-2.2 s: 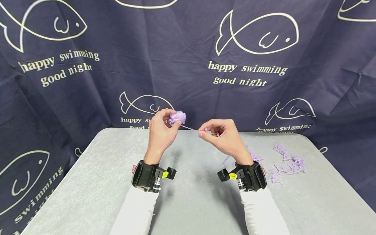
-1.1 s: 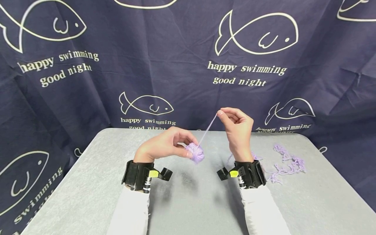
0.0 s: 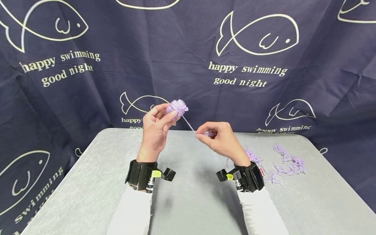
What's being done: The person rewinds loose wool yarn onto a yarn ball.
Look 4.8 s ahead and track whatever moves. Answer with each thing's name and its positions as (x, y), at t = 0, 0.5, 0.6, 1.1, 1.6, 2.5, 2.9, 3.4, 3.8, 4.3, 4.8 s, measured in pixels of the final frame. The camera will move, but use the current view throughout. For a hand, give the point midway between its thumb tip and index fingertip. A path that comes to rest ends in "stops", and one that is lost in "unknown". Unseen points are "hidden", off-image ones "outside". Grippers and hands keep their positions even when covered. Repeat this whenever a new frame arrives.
lavender yarn ball: (177, 109) (178, 115) (180, 118) (186, 136) (192, 154) (178, 115) (171, 108) (175, 118) (181, 133) (186, 154) (188, 161)
loose lavender yarn: (211, 135) (215, 132) (217, 130) (228, 130) (234, 125) (217, 129) (213, 136) (222, 132) (230, 129) (234, 124) (232, 123)
left hand: (171, 110) (175, 114) (177, 117) (184, 136) (190, 154) (170, 115) (165, 109) (171, 117) (180, 133) (184, 154) (186, 160)
right hand: (195, 136) (201, 131) (203, 129) (218, 116) (227, 110) (205, 125) (199, 136) (208, 128) (221, 116) (228, 108) (223, 110)

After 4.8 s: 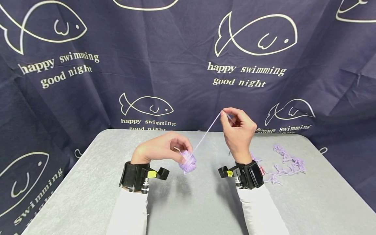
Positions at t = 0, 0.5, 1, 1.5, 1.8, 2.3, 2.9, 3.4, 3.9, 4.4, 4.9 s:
lavender yarn ball: (187, 161) (184, 136) (174, 112) (172, 111) (176, 118) (185, 130) (197, 154) (197, 153) (188, 134) (177, 114) (170, 108)
loose lavender yarn: (231, 123) (223, 125) (213, 137) (210, 143) (216, 136) (228, 134) (234, 129) (234, 130) (231, 128) (221, 129) (215, 136)
left hand: (185, 161) (178, 134) (165, 113) (168, 111) (174, 119) (185, 134) (194, 154) (191, 155) (182, 132) (170, 113) (167, 108)
right hand: (221, 111) (212, 118) (200, 138) (197, 145) (200, 135) (218, 120) (238, 109) (233, 108) (220, 113) (208, 123) (201, 136)

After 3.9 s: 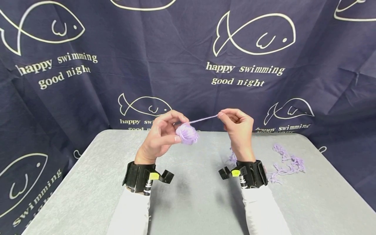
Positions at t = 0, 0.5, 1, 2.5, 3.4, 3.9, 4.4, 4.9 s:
lavender yarn ball: (187, 134) (175, 114) (169, 108) (183, 146) (182, 155) (177, 131) (166, 111) (161, 103)
loose lavender yarn: (230, 128) (220, 129) (213, 136) (230, 131) (238, 129) (233, 129) (225, 131) (218, 139)
left hand: (180, 132) (168, 113) (166, 108) (184, 149) (177, 156) (169, 130) (159, 109) (156, 104)
right hand: (218, 113) (207, 123) (200, 136) (230, 110) (234, 107) (221, 114) (211, 124) (204, 137)

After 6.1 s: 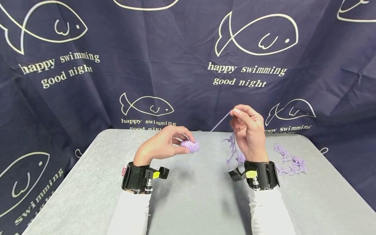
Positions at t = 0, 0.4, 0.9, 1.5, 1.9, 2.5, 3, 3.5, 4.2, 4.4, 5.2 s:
lavender yarn ball: (190, 146) (196, 156) (197, 150) (177, 112) (168, 104) (171, 104) (182, 124) (184, 141) (190, 163) (189, 159) (169, 112)
loose lavender yarn: (234, 132) (236, 131) (233, 132) (222, 137) (217, 141) (215, 146) (227, 142) (233, 134) (238, 131) (238, 131) (230, 129)
left hand: (189, 149) (193, 159) (190, 153) (170, 116) (162, 105) (168, 104) (182, 125) (185, 144) (187, 165) (184, 160) (165, 109)
right hand: (234, 110) (240, 106) (228, 111) (207, 130) (202, 140) (199, 150) (209, 132) (229, 113) (238, 107) (235, 108) (217, 121)

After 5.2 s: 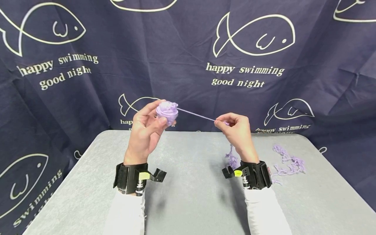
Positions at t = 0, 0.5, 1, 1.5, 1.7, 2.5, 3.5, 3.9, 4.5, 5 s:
lavender yarn ball: (167, 112) (157, 103) (172, 115) (183, 132) (185, 140) (185, 135) (167, 106) (176, 114) (184, 141) (190, 158)
loose lavender yarn: (229, 129) (215, 138) (224, 136) (235, 132) (237, 131) (237, 132) (217, 141) (225, 138) (236, 129) (242, 130)
left hand: (163, 110) (154, 101) (173, 113) (186, 134) (188, 144) (182, 134) (164, 107) (177, 113) (187, 146) (190, 161)
right hand: (215, 122) (202, 142) (209, 135) (232, 111) (241, 106) (229, 111) (200, 141) (210, 126) (240, 106) (244, 104)

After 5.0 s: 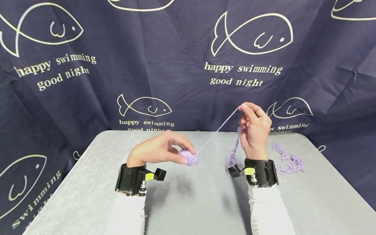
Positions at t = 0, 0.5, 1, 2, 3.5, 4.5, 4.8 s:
lavender yarn ball: (189, 157) (186, 145) (175, 113) (154, 103) (185, 150) (158, 103) (170, 114)
loose lavender yarn: (240, 129) (237, 132) (227, 135) (218, 140) (242, 133) (216, 144) (219, 142)
left hand: (188, 161) (183, 146) (168, 112) (153, 102) (182, 150) (154, 104) (169, 114)
right hand: (242, 103) (227, 111) (211, 126) (201, 144) (242, 105) (201, 146) (203, 141)

